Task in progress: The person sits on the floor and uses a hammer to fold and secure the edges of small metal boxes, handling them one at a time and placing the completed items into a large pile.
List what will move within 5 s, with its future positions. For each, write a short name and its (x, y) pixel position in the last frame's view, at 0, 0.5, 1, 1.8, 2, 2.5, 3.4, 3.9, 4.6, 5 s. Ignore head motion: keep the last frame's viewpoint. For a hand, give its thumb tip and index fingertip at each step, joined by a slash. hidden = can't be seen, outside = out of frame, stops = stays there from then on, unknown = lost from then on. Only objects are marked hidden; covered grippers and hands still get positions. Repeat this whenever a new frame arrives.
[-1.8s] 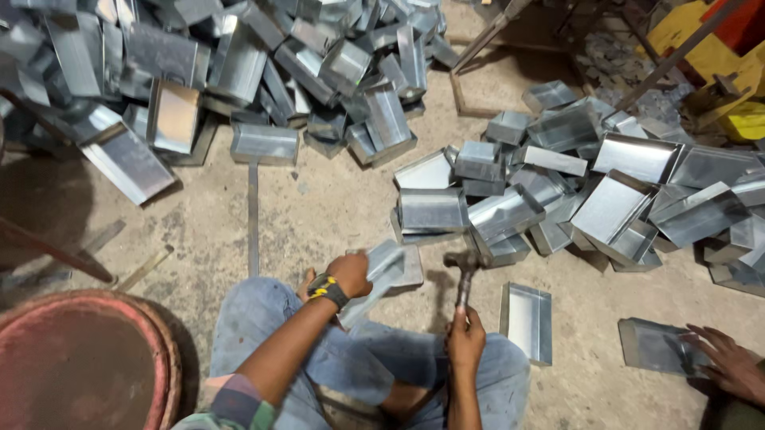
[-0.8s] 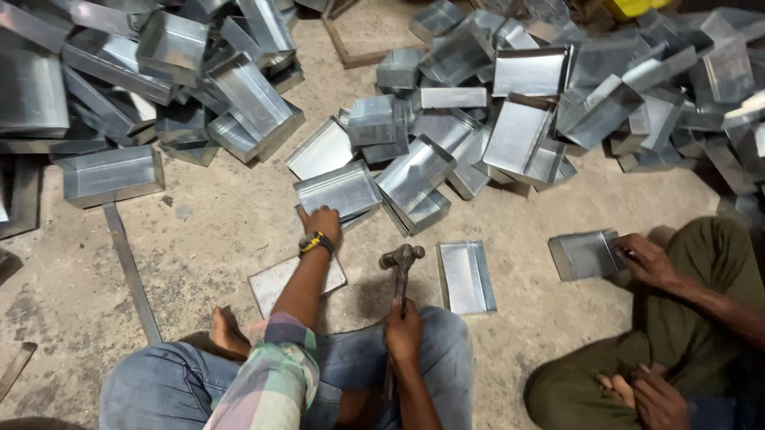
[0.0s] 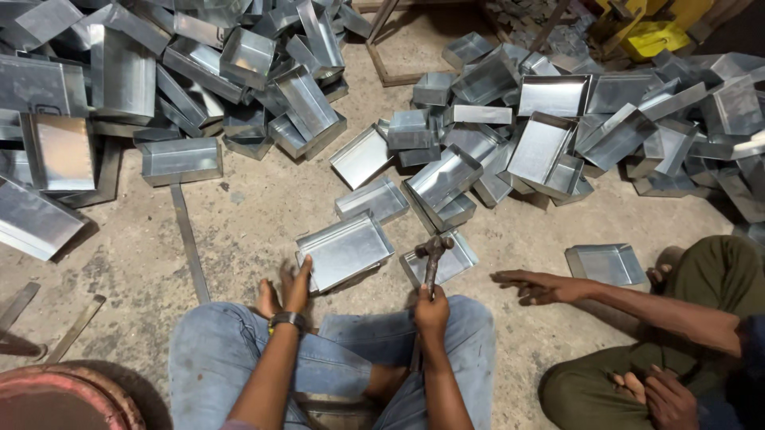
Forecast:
ball-peen hammer: (430, 274) (427, 268) (437, 259) (421, 245) (405, 255) (420, 258) (429, 260) (398, 254) (435, 263) (429, 266)
small sheet-metal box: (344, 251) (347, 243) (343, 233) (338, 262) (339, 258) (346, 257) (340, 241) (333, 259) stops
left hand: (311, 257)/(300, 252) (307, 242)/(309, 236) (354, 235)/(333, 203) (347, 275)/(326, 232) (344, 260)/(328, 227) (347, 273)/(339, 238) (351, 253)/(335, 208) (338, 271)/(327, 232) (341, 265)/(334, 239) (320, 267)/(304, 234)
right hand: (423, 283)/(424, 287) (419, 284)/(424, 284) (431, 290)/(431, 269) (413, 280)/(417, 261) (406, 275)/(411, 265) (421, 282)/(425, 274) (425, 296)/(428, 280) (400, 277)/(406, 264) (430, 298)/(432, 275) (431, 302)/(430, 281)

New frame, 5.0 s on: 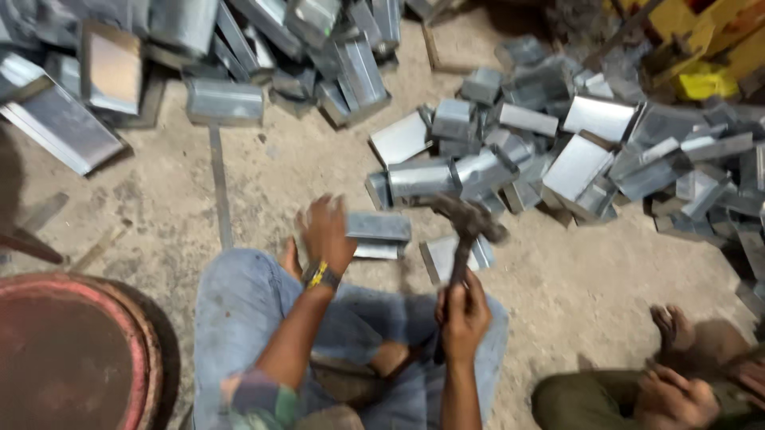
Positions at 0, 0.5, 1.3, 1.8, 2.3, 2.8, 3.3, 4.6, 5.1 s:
ball-peen hammer: (461, 257) (397, 252) (543, 248) (475, 234) (445, 232) (383, 248) (392, 236) (509, 237) (424, 243)
small sheet-metal box: (365, 231) (388, 224) (369, 226) (372, 227) (393, 219) (394, 218) (388, 229) (349, 228) (354, 228)
left hand: (348, 241)/(339, 206) (347, 239)/(339, 223) (367, 212)/(369, 203) (364, 217)/(367, 205) (356, 238)/(344, 212) (350, 228)/(341, 214) (345, 231)/(339, 215) (358, 227)/(359, 216) (363, 224)/(363, 213)
right hand: (458, 291)/(459, 271) (393, 278)/(399, 264) (507, 272)/(507, 243) (463, 263)/(483, 231) (444, 271)/(461, 237) (382, 272)/(390, 246) (392, 269)/(403, 241) (493, 277)/(518, 249) (425, 272)/(431, 249)

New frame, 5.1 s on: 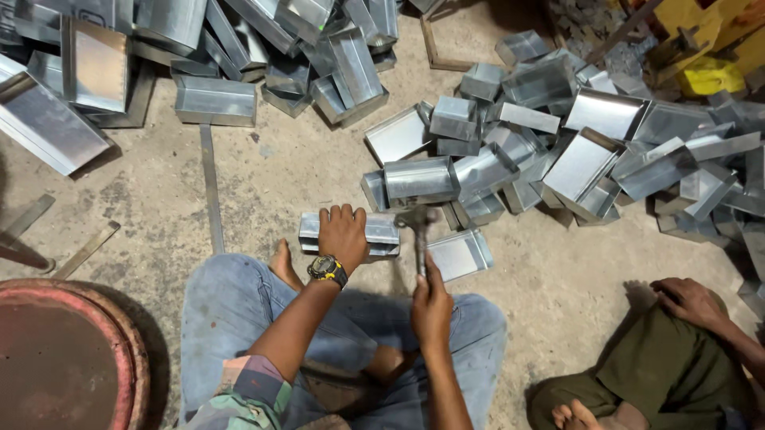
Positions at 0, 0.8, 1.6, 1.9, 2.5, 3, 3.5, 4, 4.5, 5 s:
ball-peen hammer: (421, 248) (389, 244) (619, 278) (433, 236) (433, 249) (444, 255) (494, 262) (397, 248) (373, 255) (384, 251)
small sheet-metal box: (349, 232) (385, 211) (353, 227) (352, 226) (351, 232) (351, 228) (349, 229) (364, 225) (376, 223) (369, 229)
left hand: (359, 228)/(358, 216) (354, 232)/(347, 214) (358, 228)/(359, 216) (358, 225)/(358, 215) (357, 228)/(357, 215) (358, 229)/(356, 215) (322, 236)/(303, 209) (335, 244)/(321, 221) (339, 246)/(324, 224) (329, 243)/(316, 222)
right hand: (422, 278)/(428, 254) (395, 280)/(406, 252) (537, 298)/(596, 297) (430, 261)/(442, 235) (429, 287)/(443, 262) (432, 287)/(447, 264) (473, 297)/(500, 273) (388, 282)/(402, 260) (369, 285)/(380, 262) (384, 281)/(394, 260)

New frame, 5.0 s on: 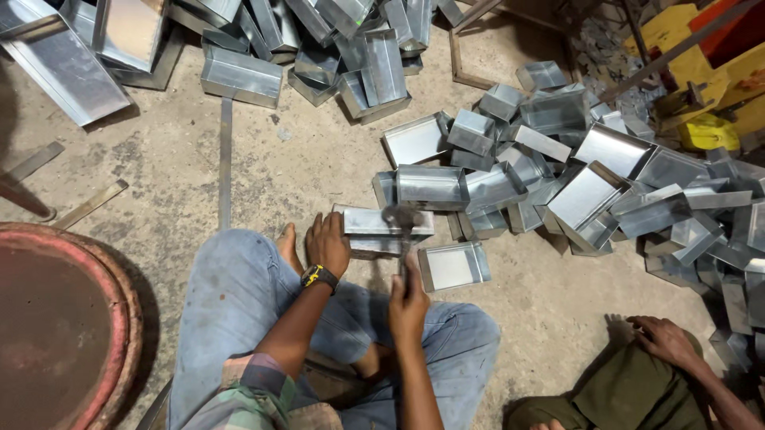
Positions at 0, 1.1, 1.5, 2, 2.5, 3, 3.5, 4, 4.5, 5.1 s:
ball-peen hammer: (405, 248) (443, 241) (440, 248) (406, 255) (449, 245) (457, 262) (462, 263) (447, 263) (473, 269) (469, 251)
small sheet-metal box: (387, 226) (383, 218) (383, 216) (377, 223) (366, 197) hidden hidden hidden hidden hidden
sheet-metal box with black markings: (432, 186) (432, 186) (432, 186) (432, 186) (432, 186) (432, 186) (433, 189) (372, 215) (382, 218) (375, 239)
left hand: (346, 234)/(338, 211) (378, 217)/(383, 196) (351, 231)/(342, 205) (335, 228)/(333, 206) (344, 222)/(342, 232) (403, 141)/(395, 123) (412, 198)/(409, 197) (359, 247)/(363, 219) (391, 217)/(378, 183) (380, 252)/(371, 206)
right hand: (401, 277)/(414, 258) (439, 278)/(451, 249) (429, 290)/(447, 263) (400, 284)/(409, 264) (437, 277)/(453, 260) (443, 287)/(459, 272) (443, 286)/(459, 273) (434, 291)/(452, 273) (452, 296)/(476, 279) (454, 282)/(470, 263)

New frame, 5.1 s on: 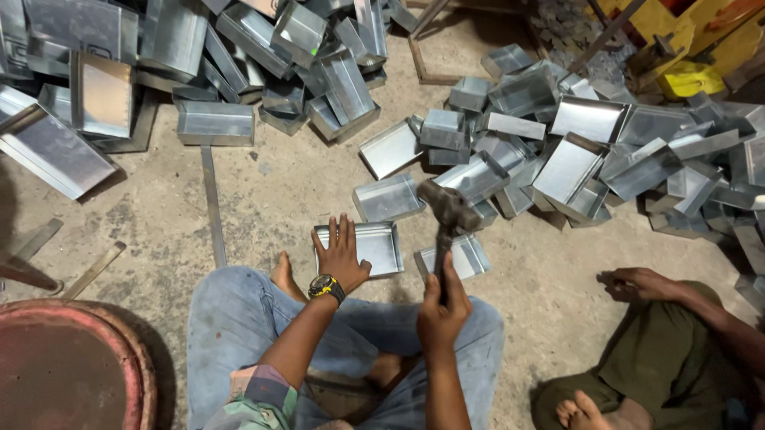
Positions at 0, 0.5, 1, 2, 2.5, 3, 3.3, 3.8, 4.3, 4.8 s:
ball-peen hammer: (443, 245) (456, 264) (444, 256) (443, 248) (427, 245) (455, 252) (490, 251) (445, 252) (479, 261) (388, 256)
sheet-metal box with black markings: (357, 250) (369, 255) (375, 234) (361, 226) (359, 246) (358, 228) (357, 236) (357, 232) (350, 242) (371, 234)
left hand: (365, 262)/(348, 219) (350, 229)/(347, 215) (382, 236)/(381, 206) (373, 231)/(353, 192) (367, 256)/(349, 219) (359, 230)/(365, 214) (365, 242)/(362, 224) (362, 239)/(362, 224) (315, 248)/(297, 225) (343, 257)/(332, 236)
right hand: (434, 278)/(447, 256) (444, 288)/(459, 267) (434, 285)/(453, 264) (436, 282)/(451, 261) (422, 275)/(434, 255) (445, 285)/(461, 265) (467, 286)/(492, 267) (436, 287)/(449, 268) (462, 303)/(482, 280) (383, 291)/(393, 269)

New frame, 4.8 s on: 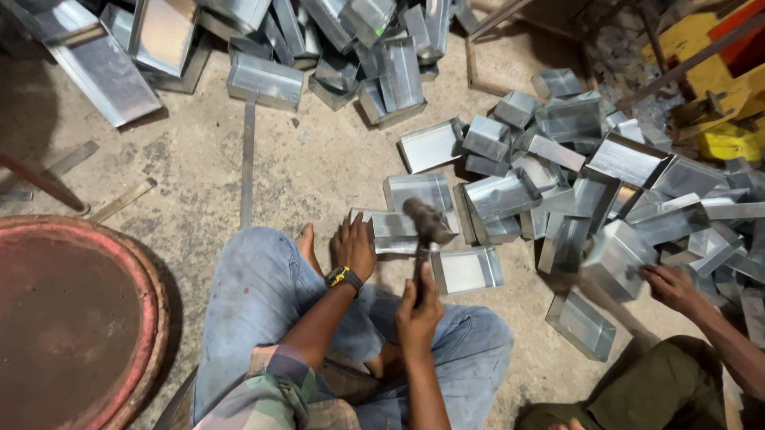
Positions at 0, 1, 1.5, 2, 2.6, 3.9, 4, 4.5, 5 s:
ball-peen hammer: (423, 253) (461, 243) (532, 263) (601, 288) (458, 251) (571, 261) (581, 271) (489, 265) (455, 264)
sheet-metal box with black markings: (404, 229) (397, 232) (384, 228) (387, 227) (418, 218) (383, 224) stops
left hand: (371, 246)/(365, 223) (386, 218)/(390, 208) (376, 223)/(380, 212) (384, 227)/(386, 214) (378, 238)/(374, 218) (382, 224)/(385, 214) stops
right hand: (412, 285)/(426, 267) (456, 276)/(471, 253) (511, 302)/(540, 279) (546, 310)/(603, 305) (443, 288)/(461, 269) (534, 297)/(569, 280) (527, 297)/(566, 291) (466, 294)/(485, 276) (449, 292)/(463, 274)

